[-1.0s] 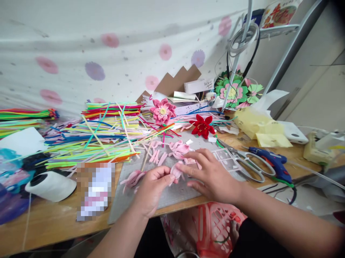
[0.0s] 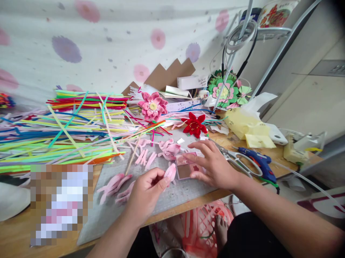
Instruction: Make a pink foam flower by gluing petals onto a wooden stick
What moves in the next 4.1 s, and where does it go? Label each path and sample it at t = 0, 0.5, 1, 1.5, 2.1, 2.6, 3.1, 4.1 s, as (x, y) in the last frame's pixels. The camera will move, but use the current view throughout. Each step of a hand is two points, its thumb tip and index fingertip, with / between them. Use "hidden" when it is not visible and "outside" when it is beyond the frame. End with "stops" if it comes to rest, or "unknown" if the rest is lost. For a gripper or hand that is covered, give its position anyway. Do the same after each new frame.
pink petal: (170, 172) (173, 178) (173, 179) (169, 173) (170, 179) (161, 174) (106, 180) (104, 180)
left hand: (171, 177)/(168, 185) (173, 183)/(171, 188) (174, 183)/(172, 189) (170, 180)/(169, 185) (174, 183)/(173, 186) (162, 182)/(161, 184) (101, 186)/(103, 182) (104, 203)/(110, 200)
right hand: (189, 179)/(183, 158) (186, 205)/(176, 173) (190, 208)/(179, 172) (198, 170)/(194, 161) (190, 210)/(175, 175) (198, 171)/(191, 157) (201, 155)/(207, 159) (152, 134)/(152, 130)

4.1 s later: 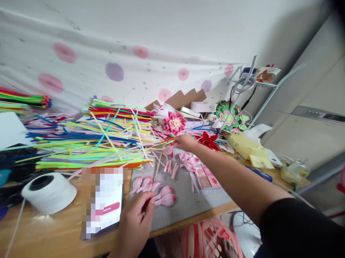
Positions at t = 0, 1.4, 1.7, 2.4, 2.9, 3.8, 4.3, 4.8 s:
pink makeup palette: (208, 177) (212, 177) (213, 178) (238, 161) (224, 165) (219, 168) stops
left hand: (154, 199)/(157, 198) (180, 171)/(182, 171) (168, 163)/(172, 166) (178, 158)/(177, 159) (181, 160)/(181, 162) (196, 173)/(197, 178) (201, 186)/(200, 187) (185, 159)/(185, 162)
right hand: (175, 146)/(175, 143) (230, 192)/(215, 164) (231, 185)/(215, 163) (249, 171)/(240, 150) (238, 174)/(223, 155) (215, 148)/(214, 159) (183, 143)/(183, 140) (206, 153)/(202, 151)

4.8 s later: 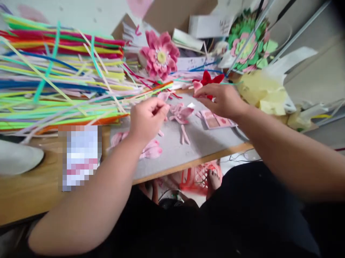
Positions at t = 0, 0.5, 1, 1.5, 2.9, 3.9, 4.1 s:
pink petal: (197, 86) (211, 97) (203, 107) (179, 114) (173, 117) (173, 120) (172, 120)
left hand: (167, 108)/(167, 112) (165, 107)/(166, 113) (171, 112)/(172, 113) (177, 113)/(179, 109) (169, 119)/(168, 124) (172, 115)/(170, 124) (170, 117)/(168, 124)
right hand: (199, 99)/(194, 98) (212, 111)/(208, 107) (208, 129)/(202, 126) (186, 147)/(176, 144) (171, 112)/(171, 107) (173, 115)/(172, 104) (172, 115)/(172, 105)

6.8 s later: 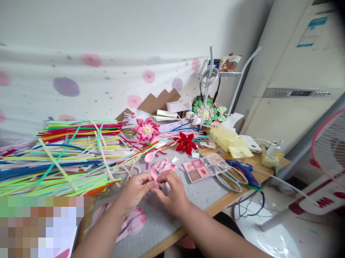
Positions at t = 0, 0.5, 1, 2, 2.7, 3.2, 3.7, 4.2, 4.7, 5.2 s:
pink petal: (155, 174) (145, 177) (137, 175) (132, 185) (110, 224) (120, 225) hidden hidden hidden hidden
wooden stick: (130, 172) (130, 172) (130, 172) (130, 172) (130, 172) (130, 172) (130, 172) (125, 164) (169, 216) outside
left hand: (158, 181)/(155, 188) (149, 172)/(149, 174) (139, 167)/(139, 168) (132, 184)/(136, 181) (117, 244)/(113, 214) (120, 242)/(125, 235) (124, 207)/(125, 201) (121, 177)/(117, 170) outside outside/(179, 249)
right hand: (154, 187)/(158, 184) (162, 178)/(162, 179) (162, 178)/(165, 180) (172, 191)/(176, 197) (173, 194)/(173, 195) (173, 195)/(173, 195) (173, 196)/(172, 200) (173, 198)/(172, 202) (169, 237)/(163, 231) outside

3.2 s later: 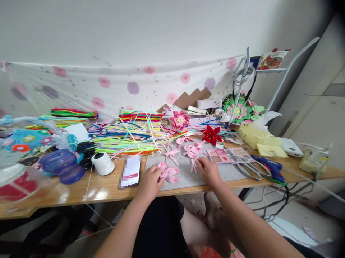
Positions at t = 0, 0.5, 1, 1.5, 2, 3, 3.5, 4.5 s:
wooden stick: (166, 154) (166, 154) (162, 140) (188, 173) (187, 189) (195, 203) (197, 204) (197, 206)
left hand: (162, 176)/(165, 175) (165, 160)/(165, 158) (163, 144)/(160, 140) (191, 201)/(189, 202) (201, 182)/(199, 177) (185, 185)/(190, 184) (185, 187)/(189, 187) (183, 188)/(187, 190)
right hand: (197, 161)/(196, 164) (196, 162)/(195, 165) (197, 163)/(195, 166) (193, 176)/(188, 175) (200, 211)/(198, 215) (216, 218)/(208, 220) (219, 218)/(210, 219) (215, 220)/(212, 231)

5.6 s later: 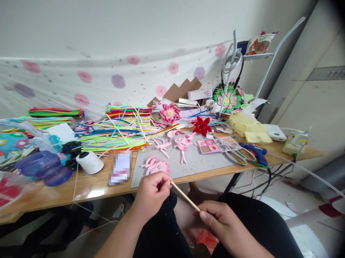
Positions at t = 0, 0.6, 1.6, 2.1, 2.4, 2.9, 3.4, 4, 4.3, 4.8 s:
wooden stick: (190, 201) (193, 202) (201, 208) (202, 210) (205, 217) (206, 219) (208, 220) (210, 223) (210, 225) (213, 226)
left hand: (168, 182)/(171, 188) (174, 184)/(175, 188) (181, 190)/(181, 195) (184, 187)/(183, 192) (183, 188)/(186, 188) (181, 185)/(185, 187) (178, 184)/(184, 185) (178, 185)/(183, 187) (178, 186)/(181, 193) (177, 188)/(183, 191)
right hand: (196, 211)/(196, 223) (201, 210)/(201, 224) (210, 216)/(203, 227) (209, 218)/(203, 228) (206, 217)/(200, 228) (205, 216)/(201, 228) (206, 215)/(202, 228) (205, 213)/(201, 227) (206, 215)/(200, 228) (207, 214)/(200, 225)

